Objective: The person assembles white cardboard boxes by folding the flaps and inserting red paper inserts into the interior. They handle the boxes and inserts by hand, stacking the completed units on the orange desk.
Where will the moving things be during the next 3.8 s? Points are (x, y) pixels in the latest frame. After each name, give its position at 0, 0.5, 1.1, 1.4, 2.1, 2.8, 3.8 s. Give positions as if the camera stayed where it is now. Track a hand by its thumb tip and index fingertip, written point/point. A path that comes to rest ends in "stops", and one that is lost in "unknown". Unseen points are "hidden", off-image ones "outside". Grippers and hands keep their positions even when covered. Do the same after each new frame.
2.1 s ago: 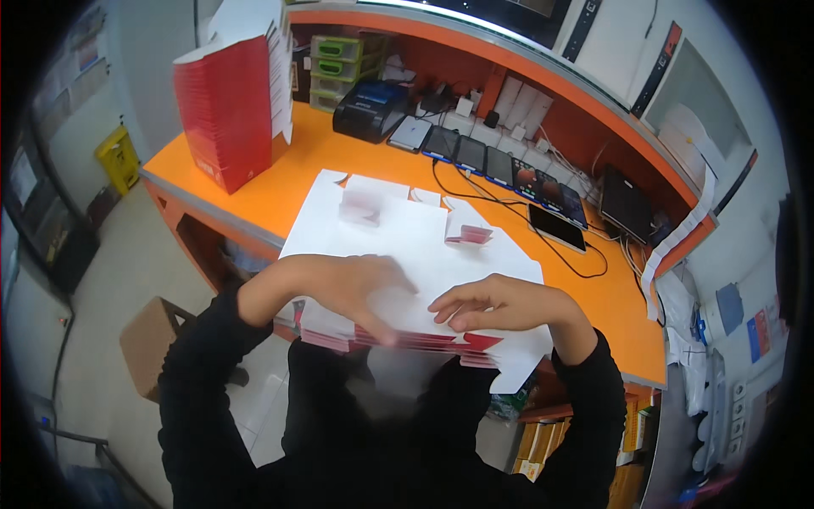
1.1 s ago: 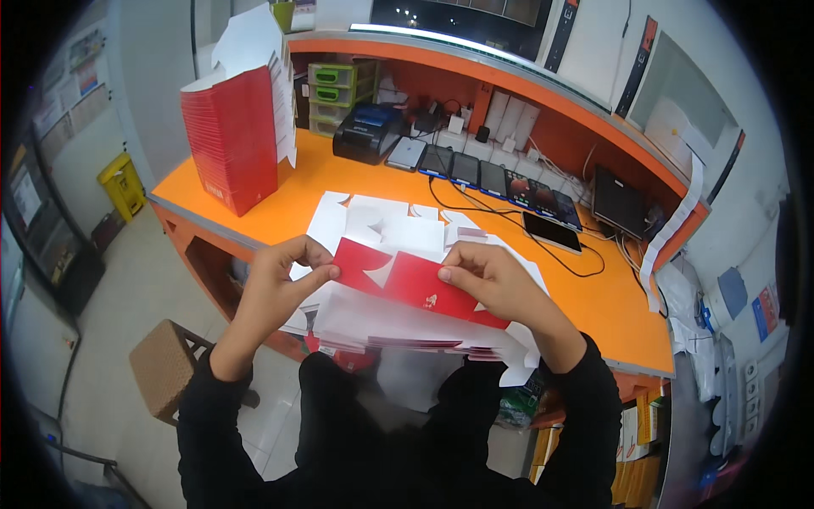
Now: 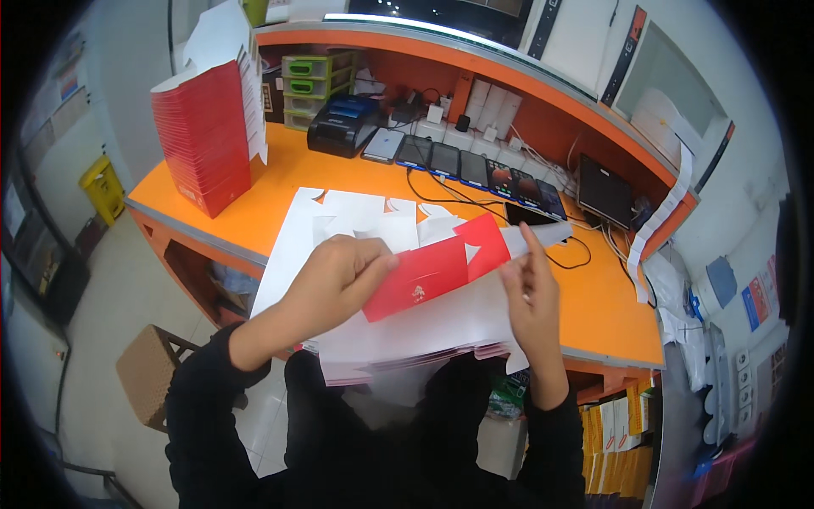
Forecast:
red and white cardboard box: (426, 257) (425, 260) (421, 260) (414, 261) (447, 233) (412, 253) (449, 252)
left hand: (390, 258)/(375, 274) (387, 271)/(371, 290) (379, 272)/(367, 291) (380, 278)/(371, 290) (348, 284)/(339, 250) (362, 260)/(351, 207) (401, 289)/(399, 283)
right hand: (501, 268)/(510, 242) (478, 260)/(491, 237) (478, 266)/(487, 238) (470, 266)/(473, 260) (513, 224)/(511, 237) (459, 296)/(461, 258) (462, 303)/(455, 295)

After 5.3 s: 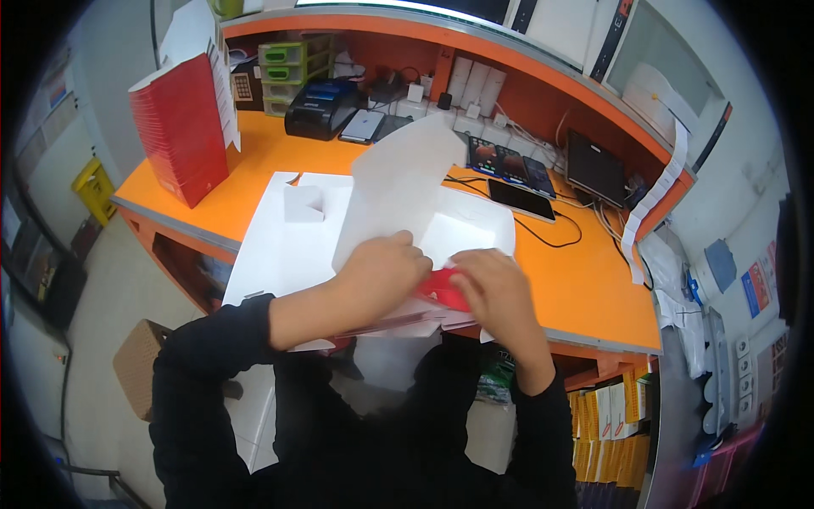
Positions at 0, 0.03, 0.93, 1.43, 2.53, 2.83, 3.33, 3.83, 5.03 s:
red and white cardboard box: (426, 223) (430, 226) (547, 237) stops
red and white cardboard box: hidden hidden (377, 264) (363, 248) (390, 235) (382, 232) (370, 232) (441, 210) (392, 238)
left hand: (408, 281)/(413, 275) (408, 281)/(413, 275) (380, 301)/(370, 282) (302, 284)/(292, 261) (360, 253)/(341, 269) (348, 252)/(330, 272) (361, 266)/(353, 268) (332, 265)/(322, 210) (340, 308)/(351, 298)
right hand: (449, 287)/(450, 277) (444, 287)/(445, 277) (416, 291)/(410, 267) (406, 258)/(408, 258) (444, 231)/(452, 214) (463, 224)/(467, 211) (397, 255)/(405, 250) (582, 206)/(547, 236) (463, 302)/(457, 297)

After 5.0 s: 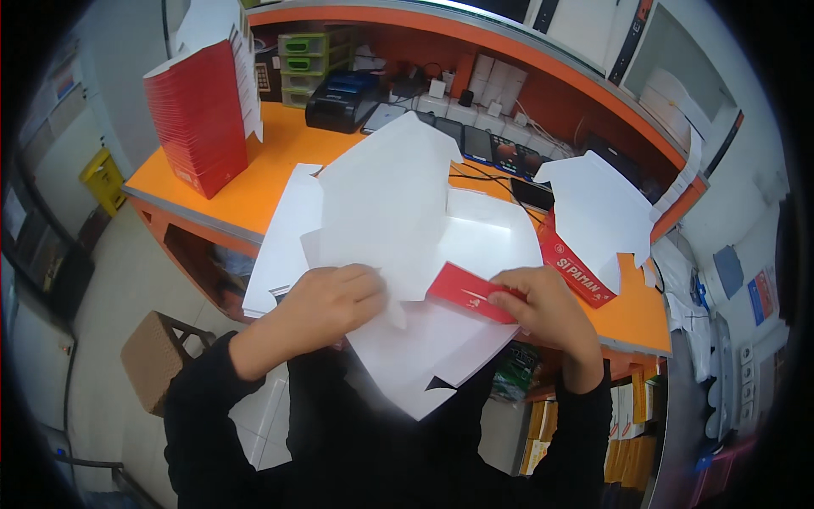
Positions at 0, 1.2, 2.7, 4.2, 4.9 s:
red and white cardboard box: (426, 235) (442, 225) (428, 225) (613, 217) (591, 222)
left hand: (372, 306)/(384, 295) (431, 274)/(432, 272) (421, 270)/(424, 269) (342, 372)/(340, 328) (385, 391)/(404, 336)
right hand: (493, 301)/(487, 296) (474, 280)/(482, 276) (472, 289)/(464, 278) (560, 205)/(572, 189) (419, 295)/(416, 291)

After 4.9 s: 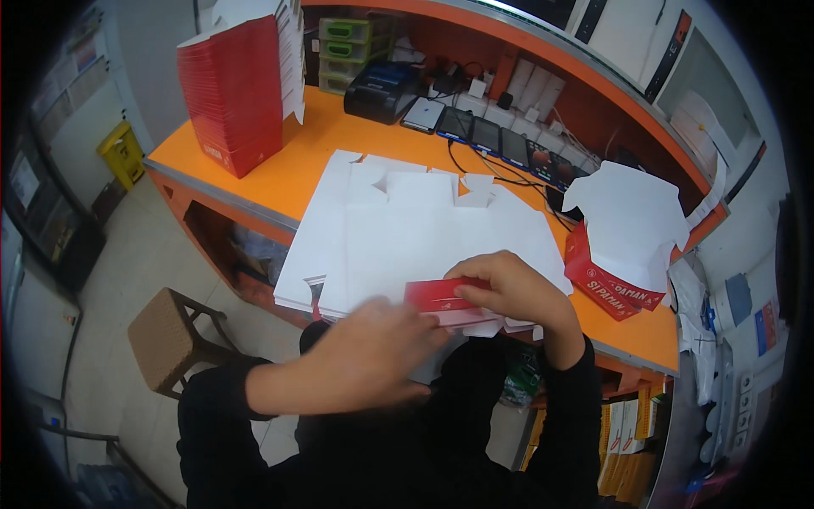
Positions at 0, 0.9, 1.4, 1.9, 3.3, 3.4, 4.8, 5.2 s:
red and white cardboard box: (432, 261) (447, 251) (440, 235) (442, 225) (505, 221) (476, 233) (419, 208) (430, 213)
left hand: (418, 390)/(443, 336) (425, 300)/(426, 295) (395, 250)/(377, 261) (416, 277)/(405, 274) (337, 219)/(348, 200) (326, 180)/(360, 197) (375, 267)/(371, 259) (400, 275)/(408, 264)
right hand: (457, 296)/(452, 291) (461, 270)/(453, 262) (499, 253)/(512, 239) (435, 279)/(426, 253) (607, 241)/(578, 255) (599, 215)/(569, 241) (439, 272)/(434, 271) (451, 277)/(447, 270)

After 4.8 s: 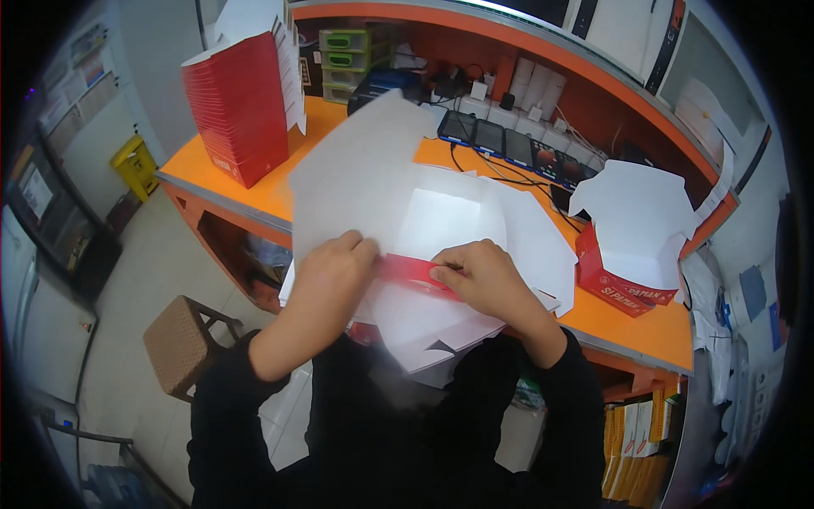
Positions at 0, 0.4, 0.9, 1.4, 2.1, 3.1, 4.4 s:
red and white cardboard box: (413, 210) (424, 215) (428, 212) (631, 195) (625, 208) stops
red and white cardboard box: hidden hidden hidden (442, 255) (418, 244) (405, 230) (414, 216)
left hand: (374, 270)/(371, 262) (399, 277)/(406, 266) (417, 266)/(420, 262) (404, 378)/(413, 326) (372, 317)/(372, 286) (336, 252)/(302, 204) (366, 234)/(355, 255)
right hand: (439, 274)/(435, 273) (450, 277)/(446, 271) (458, 270)/(462, 267) (581, 234)/(589, 192) (437, 305)/(437, 290) (453, 253)/(444, 251) (477, 254)/(480, 244)

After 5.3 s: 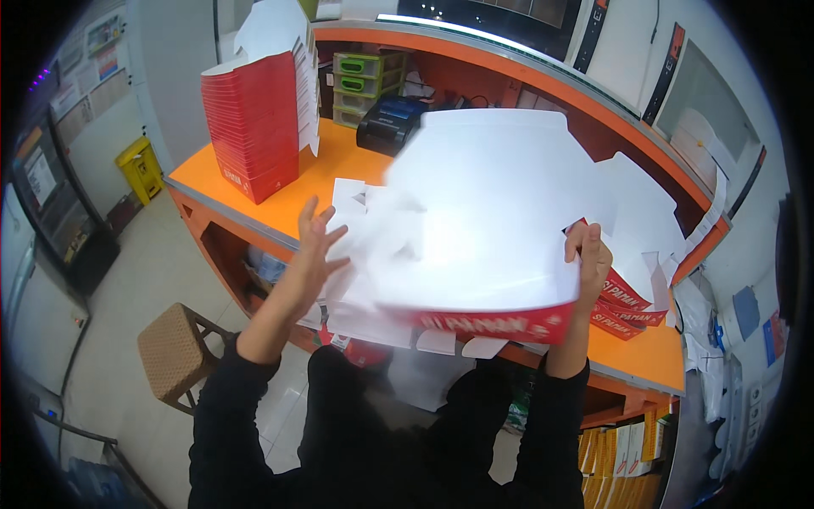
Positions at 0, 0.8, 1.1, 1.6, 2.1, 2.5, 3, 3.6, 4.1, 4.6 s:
red and white cardboard box: (490, 235) (440, 256) (430, 252) (424, 234) (437, 234) (439, 231) (437, 232) (430, 234) (497, 171) (616, 224)
left hand: (327, 223)/(324, 206) (417, 372)/(459, 327) (385, 334)/(396, 317) (386, 275)/(379, 268) (407, 283)/(407, 279) (420, 275)/(418, 271) (425, 285)/(424, 284) (422, 284)/(423, 280) (423, 344)/(437, 326) (408, 318)/(405, 308)
right hand: (585, 225)/(561, 253) (451, 371)/(456, 363) (484, 342)/(486, 337) (448, 295)/(448, 290) (465, 294)/(467, 282) (462, 285)/(469, 278) (457, 292)/(457, 287) (446, 292)/(446, 287) (488, 280)/(474, 243) (499, 277)/(504, 238)

